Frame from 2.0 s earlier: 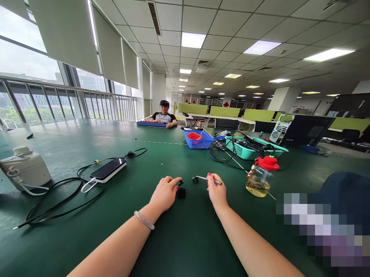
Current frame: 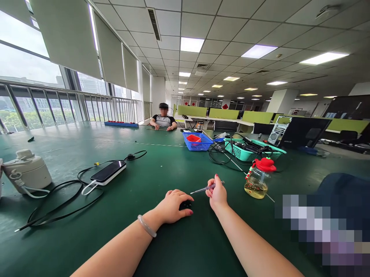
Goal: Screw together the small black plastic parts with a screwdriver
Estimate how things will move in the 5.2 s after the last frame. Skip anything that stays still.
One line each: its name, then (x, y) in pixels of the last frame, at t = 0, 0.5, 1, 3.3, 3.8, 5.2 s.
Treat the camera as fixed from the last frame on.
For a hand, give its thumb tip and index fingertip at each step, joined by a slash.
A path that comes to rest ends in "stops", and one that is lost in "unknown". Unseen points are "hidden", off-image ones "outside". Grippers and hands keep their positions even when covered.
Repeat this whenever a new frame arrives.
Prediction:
black plastic housing: (185, 205) (187, 205) (115, 218) hidden (77, 219) (78, 222)
left hand: (192, 214)/(195, 202) (192, 207)/(193, 204) (120, 218)/(127, 210) unknown
right hand: (216, 173)/(211, 186) (214, 174)/(209, 187) (210, 175)/(205, 188) stops

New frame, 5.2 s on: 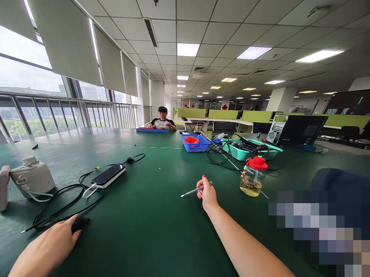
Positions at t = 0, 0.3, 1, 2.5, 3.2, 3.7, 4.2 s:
slim screwdriver: (197, 190) (197, 190) (191, 196) (181, 210) (181, 210) (181, 210) (183, 206)
black plastic housing: (80, 224) (111, 214) (174, 194) stops
right hand: (203, 174)/(198, 187) (203, 174)/(198, 187) (188, 187)/(189, 200) (175, 208)/(178, 212) (174, 208)/(178, 212) (175, 208)/(178, 212) (176, 200)/(179, 208)

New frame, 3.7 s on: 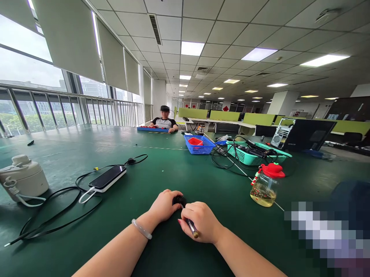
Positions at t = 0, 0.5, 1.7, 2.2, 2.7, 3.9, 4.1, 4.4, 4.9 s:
slim screwdriver: (189, 222) (192, 217) (195, 209) (200, 199) (200, 201) (199, 195) (199, 194) (198, 196) (197, 201)
left hand: (178, 205)/(183, 196) (179, 205)/(182, 196) (182, 205)/(183, 192) (181, 206)/(183, 191) (181, 209)/(185, 195) (182, 211)/(185, 201) stops
right hand: (182, 219)/(186, 224) (184, 211)/(188, 219) (188, 203)/(191, 212) (196, 190)/(199, 204) (196, 189)/(198, 205) (197, 189)/(195, 197) (194, 190)/(194, 198) (193, 194)/(192, 203) (192, 199)/(191, 207)

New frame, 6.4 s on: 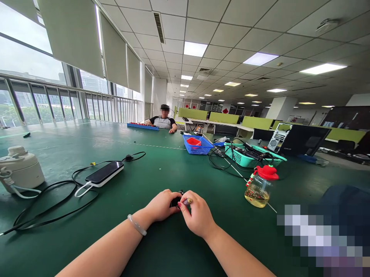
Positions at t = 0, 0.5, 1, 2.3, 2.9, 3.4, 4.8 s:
slim screwdriver: (186, 202) (185, 198) (188, 194) (195, 189) (200, 190) (202, 191) (199, 193)
black plastic housing: (175, 202) (175, 202) (177, 202) (178, 202) (179, 204) (168, 209) (52, 231)
left hand: (179, 208)/(182, 203) (180, 209)/(182, 202) (179, 210)/(183, 199) (183, 206)/(183, 198) (184, 208)/(184, 199) (169, 212)/(170, 208) unknown
right hand: (183, 202)/(182, 207) (182, 200)/(183, 188) (190, 194)/(187, 184) (200, 187)/(200, 184) (205, 185)/(208, 180) (207, 186)/(210, 180) (203, 186)/(206, 179)

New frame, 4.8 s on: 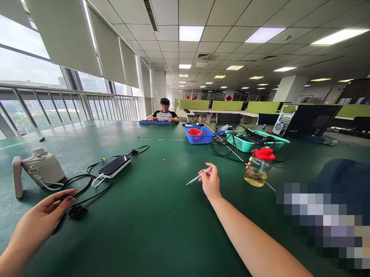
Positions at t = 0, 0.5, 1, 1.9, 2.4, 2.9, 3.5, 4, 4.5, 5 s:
black plastic housing: (77, 212) (77, 212) (77, 212) (74, 216) (83, 218) (83, 218) (80, 215) (85, 213) (84, 216) (171, 179)

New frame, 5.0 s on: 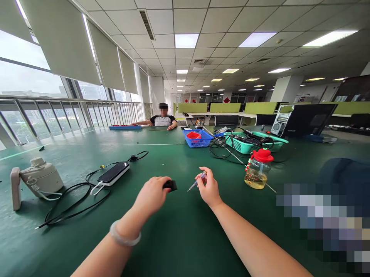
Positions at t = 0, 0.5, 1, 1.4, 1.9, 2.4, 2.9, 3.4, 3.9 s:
slim screwdriver: (197, 182) (192, 183) (196, 188) (192, 188) (188, 202) (195, 193) (193, 196) (200, 185) (201, 183)
black plastic housing: (170, 185) (183, 190) stops
left hand: (166, 188)/(170, 182) (182, 194)/(184, 185) stops
right hand: (199, 178)/(199, 169) (190, 184)/(185, 177) (199, 177)/(196, 185) (192, 184)/(191, 190) (182, 199)/(186, 205) (187, 187)/(193, 199) (186, 190)/(193, 201) (200, 171)/(201, 184) (199, 171)/(202, 182)

